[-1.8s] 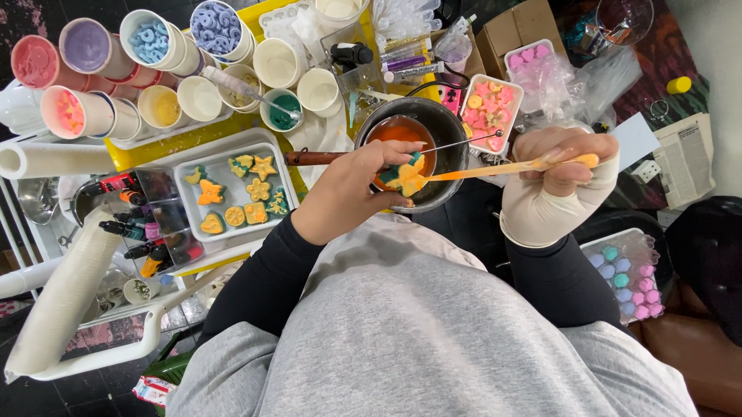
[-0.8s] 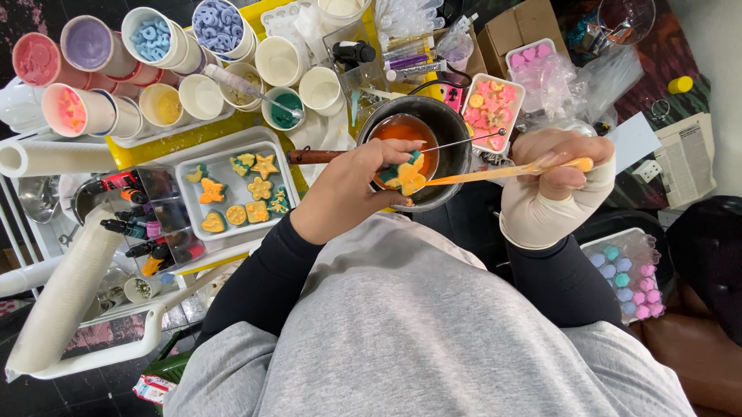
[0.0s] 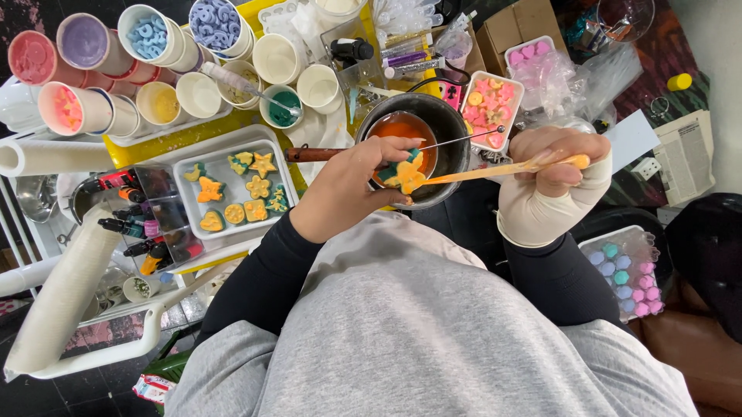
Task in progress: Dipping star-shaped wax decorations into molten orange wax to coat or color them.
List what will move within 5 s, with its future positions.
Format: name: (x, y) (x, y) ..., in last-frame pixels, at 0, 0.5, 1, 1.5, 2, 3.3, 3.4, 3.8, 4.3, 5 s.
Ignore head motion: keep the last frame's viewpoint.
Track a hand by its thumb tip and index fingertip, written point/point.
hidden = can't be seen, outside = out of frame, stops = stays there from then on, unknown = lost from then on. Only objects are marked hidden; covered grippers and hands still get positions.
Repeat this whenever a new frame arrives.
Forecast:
orange and green wax star: (406, 175) (405, 170) (404, 170) (400, 168) (397, 167) (379, 167) (383, 174) (385, 186) (305, 202) (231, 178)
orange plastic pipette: (508, 170) (522, 178) (507, 190) (524, 181) (524, 173) (488, 174) (489, 175) (484, 176) (489, 163) (485, 159)
left hand: (405, 202)/(401, 156) (408, 198)/(401, 152) (411, 199)/(400, 151) (406, 195)/(397, 150) (396, 192)/(398, 150) (391, 197)/(378, 147) (393, 206)/(379, 155) (392, 210)/(382, 163) (318, 224)/(298, 187) (247, 189)/(219, 170)
right hand: (567, 184)/(550, 158) (598, 198)/(575, 174) (558, 224)/(554, 190) (606, 218)/(592, 179) (603, 186)/(578, 173) (532, 168)/(526, 158) (532, 169)/(527, 159) (530, 166)/(523, 159) (542, 150)/(531, 148) (541, 141)/(529, 144)

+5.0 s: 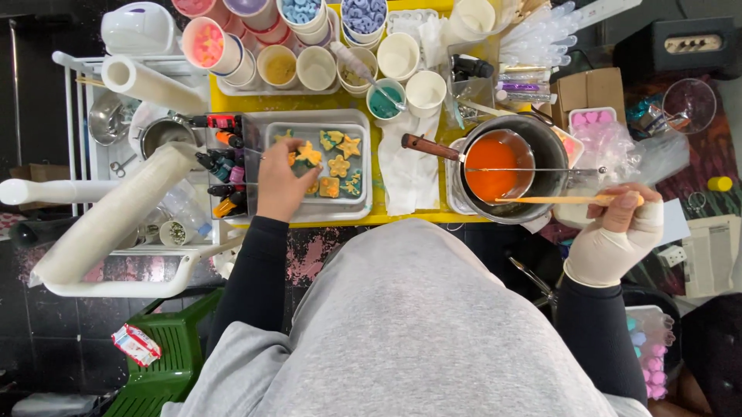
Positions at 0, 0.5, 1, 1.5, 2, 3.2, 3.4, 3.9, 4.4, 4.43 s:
orange plastic pipette: (568, 200) (573, 201) (570, 199) (571, 199) (571, 200) (564, 213) (566, 214) (559, 209) (547, 201) (546, 202)
left hand: (318, 170)/(300, 146) (319, 177)/(309, 145) (321, 176)/(288, 116) (317, 173)/(298, 114) (320, 172)/(299, 115) (474, 193)/(476, 190) (483, 187)/(482, 188) (477, 187)/(484, 186) (487, 191)/(484, 184) (486, 189)/(482, 182)
right hand: (634, 196)/(613, 197) (642, 199)/(618, 200) (637, 196)/(616, 198) (637, 196)/(616, 198) (636, 197)/(617, 198) (627, 211)/(608, 208) (622, 214)/(608, 208) (611, 207)/(598, 202) (596, 207)/(587, 199) (595, 207)/(586, 198)

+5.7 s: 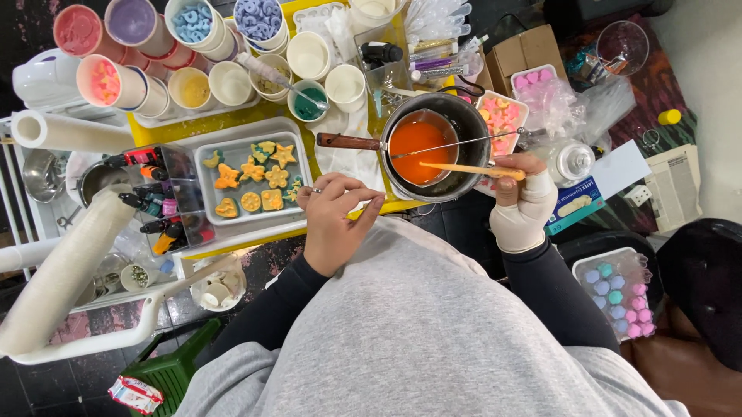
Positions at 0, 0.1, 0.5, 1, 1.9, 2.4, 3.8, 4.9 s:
orange plastic pipette: (472, 169) (469, 164) (464, 186) (461, 174) (466, 173) (456, 176) (457, 176) (517, 182)
yellow and green wax crescent: (212, 160) (212, 160) (212, 160) (212, 160) (214, 146) (300, 179) (356, 200) (369, 191)
left hand: (381, 201)/(377, 199) (390, 205)/(385, 201) (404, 208)/(401, 203) (246, 165)/(236, 161) (226, 150)/(212, 149) (316, 185)/(302, 167) (364, 215)/(360, 183) (372, 206)/(371, 175)
right hand: (501, 177)/(502, 163) (495, 175)/(498, 164) (485, 183)/(491, 187) (473, 171)/(483, 176) (485, 172)/(494, 178) (470, 178)/(481, 183) (465, 183)/(478, 175) (562, 180)/(554, 179)

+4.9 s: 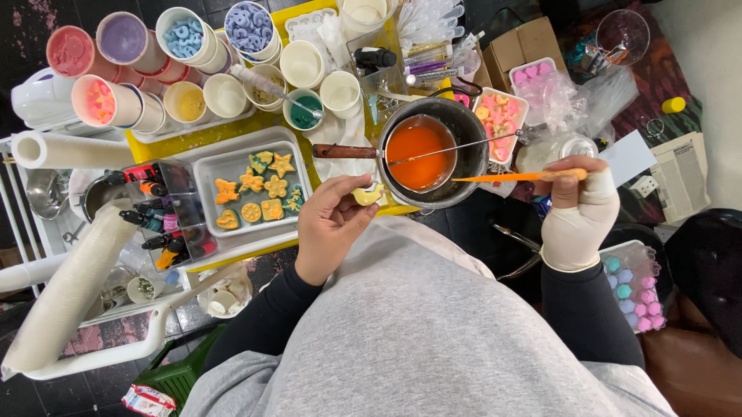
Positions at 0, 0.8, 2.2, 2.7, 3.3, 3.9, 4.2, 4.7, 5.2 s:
orange plastic pipette: (518, 177) (525, 160) (504, 167) stops
yellow and green wax crescent: (368, 195) (376, 197) (407, 168) stops
left hand: (373, 208)/(370, 177) (380, 210)/(378, 184) (408, 184)/(394, 170) stops
right hand: (564, 174)/(556, 173) (579, 144)/(568, 151) (568, 182)/(560, 164) (560, 186)/(556, 171) (559, 185)/(555, 168) (558, 186)/(554, 170) (558, 186)/(555, 170) (558, 186)/(555, 171) (565, 183)/(555, 170)

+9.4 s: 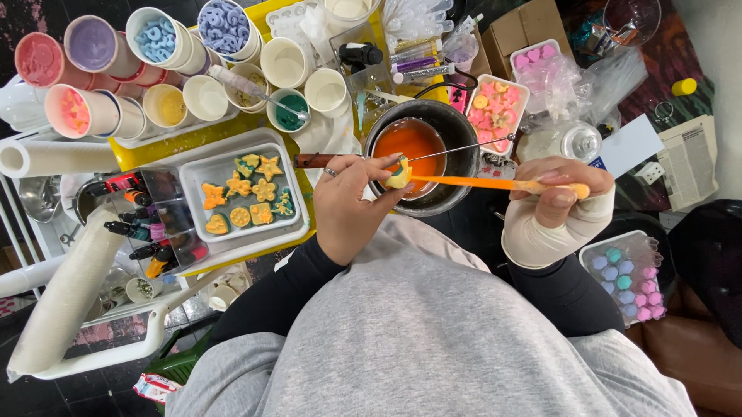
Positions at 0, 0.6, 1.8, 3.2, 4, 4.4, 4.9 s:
right hand: (564, 200)/(555, 185) (563, 204)/(556, 184) (576, 192)/(567, 172) (577, 190)/(569, 172) (578, 188)/(565, 175) stops

